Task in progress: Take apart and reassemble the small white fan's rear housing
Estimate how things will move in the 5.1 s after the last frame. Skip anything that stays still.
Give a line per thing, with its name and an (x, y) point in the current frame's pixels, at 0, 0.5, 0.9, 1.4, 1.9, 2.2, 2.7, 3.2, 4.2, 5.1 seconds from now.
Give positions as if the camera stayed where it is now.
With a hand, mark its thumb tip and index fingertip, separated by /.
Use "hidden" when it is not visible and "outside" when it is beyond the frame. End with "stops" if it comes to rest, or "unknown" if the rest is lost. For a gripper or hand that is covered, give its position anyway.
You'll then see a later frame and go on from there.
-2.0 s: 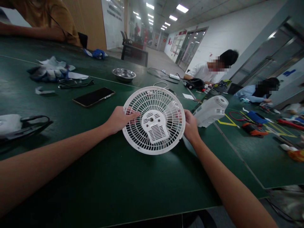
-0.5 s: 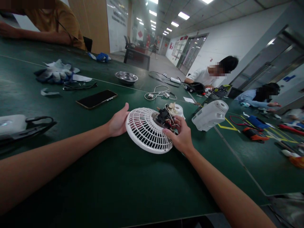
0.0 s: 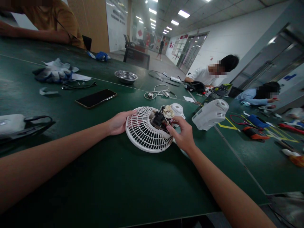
right hand: (168, 126)/(169, 120) (173, 122)/(171, 119) (171, 121)/(170, 122) (173, 118)/(174, 122) (171, 122)/(172, 118) (171, 121)/(171, 119) (173, 118)/(171, 126) (171, 122)/(172, 121) stops

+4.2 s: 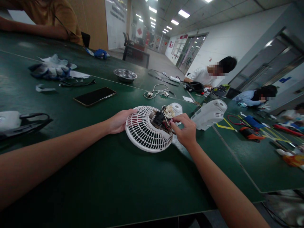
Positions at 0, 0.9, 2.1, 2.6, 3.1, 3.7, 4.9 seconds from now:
white fan grille with motor: (150, 128) (150, 128) (150, 129) (149, 128) (149, 129) (147, 131) (144, 139)
small white domed motor cover: (176, 110) (176, 110) (176, 110) (176, 110) (175, 112) (163, 117) (161, 122)
left hand: (137, 112)/(141, 113) (137, 112)/(141, 112) (137, 113)/(141, 113) (136, 113)/(141, 114) (136, 114)/(140, 113) (135, 116)/(135, 115) (153, 134)/(152, 121)
right hand: (171, 121)/(171, 122) (172, 122)/(172, 120) (172, 122)/(172, 121) (177, 119)/(178, 115) (172, 120)/(182, 108) (163, 131)/(174, 107) (162, 138)/(168, 105)

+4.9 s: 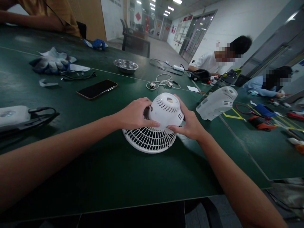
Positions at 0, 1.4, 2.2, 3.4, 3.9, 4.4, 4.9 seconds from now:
white fan grille with motor: (150, 130) (157, 126) (156, 118) (163, 109) (165, 115) (156, 108) (156, 108)
small white domed motor cover: (166, 111) (163, 110) (169, 105) (177, 112) (183, 106) (196, 105) (197, 106)
left hand: (158, 124)/(156, 111) (154, 126)/(162, 94) (150, 110)/(151, 90) (148, 108)/(146, 106) (149, 110)/(148, 109) (144, 105)/(142, 105) (143, 106)/(141, 105)
right hand: (167, 128)/(173, 94) (165, 130)/(170, 100) (175, 119)/(181, 94) (177, 110)/(174, 109) (188, 103)/(190, 101) (198, 106)/(203, 104) (208, 107)/(224, 108)

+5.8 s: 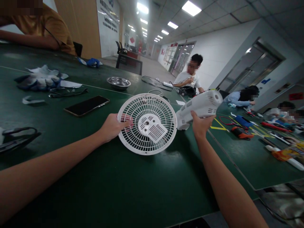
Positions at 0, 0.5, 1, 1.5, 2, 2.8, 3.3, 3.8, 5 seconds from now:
white fan grille with motor: (147, 124) (147, 124) (147, 124) (148, 124) (149, 123) (144, 134) (141, 136) hidden (140, 142)
small white domed motor cover: (183, 124) (182, 120) (180, 116) (178, 111) (169, 118) (169, 118) (169, 118) (173, 116) (153, 125)
long white vented fan housing: (199, 108) (203, 114) (206, 114) (199, 117) stops
left hand: (133, 122)/(132, 120) (133, 122)/(133, 121) (133, 122)/(133, 120) (134, 122)/(132, 120) (133, 121)/(132, 120) (128, 113)/(130, 119) (129, 119)/(128, 121) unknown
right hand: (191, 111)/(206, 111) (199, 116)/(212, 115) (205, 115)/(219, 113) (172, 121)/(182, 117) (173, 119)/(170, 121) (159, 134)/(166, 122) (171, 125)/(174, 115) (179, 117)/(178, 117) (160, 137)/(164, 116)

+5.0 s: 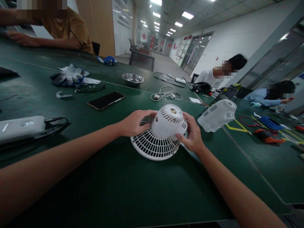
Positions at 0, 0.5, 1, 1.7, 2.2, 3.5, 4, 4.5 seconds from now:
white fan grille with motor: (155, 137) (154, 143) (155, 143) (160, 137) (160, 136) (157, 130) (167, 120) (167, 121)
small white domed motor cover: (170, 122) (171, 126) (170, 125) (166, 124) (166, 124) (173, 117) (179, 124) (190, 116)
left hand: (151, 126)/(160, 115) (162, 138)/(161, 122) (162, 137)/(160, 124) (158, 143)/(164, 105) (157, 140)/(165, 110) (141, 107)/(145, 105) (153, 118)/(151, 118) (153, 119)/(150, 119)
right hand: (175, 134)/(180, 113) (172, 139)/(179, 110) (170, 138)/(179, 109) (170, 143)/(175, 113) (170, 144)/(174, 114) (174, 133)/(184, 109) (183, 122)/(171, 122) (189, 120)/(197, 110)

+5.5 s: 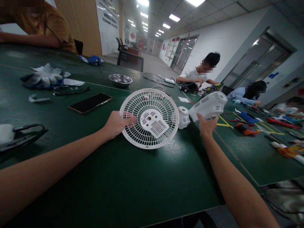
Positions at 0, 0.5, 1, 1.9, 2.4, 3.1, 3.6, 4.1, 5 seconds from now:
white fan grille with motor: (149, 118) (150, 119) (150, 119) (150, 119) (151, 119) (150, 125) (144, 131) (144, 132) (144, 135)
small white domed motor cover: (183, 117) hidden hidden (182, 106) (171, 111) (171, 111) (171, 112) (174, 112) (156, 120)
long white vented fan housing: (208, 106) (194, 105) (203, 109) (201, 112) stops
left hand: (137, 119)/(136, 118) (137, 119)/(136, 118) (137, 119)/(136, 118) (137, 119)/(136, 118) (137, 118)/(135, 118) (122, 101)/(134, 112) (136, 115)/(137, 116) (135, 115)/(136, 117) (147, 134)/(148, 111)
right hand: (197, 114)/(211, 113) (186, 114)/(197, 111) (201, 112)/(215, 108) (180, 115)/(190, 109) (173, 118)/(178, 111) (167, 125)/(168, 114) (171, 120)/(175, 109) (181, 112)/(180, 112) (161, 132)/(167, 109)

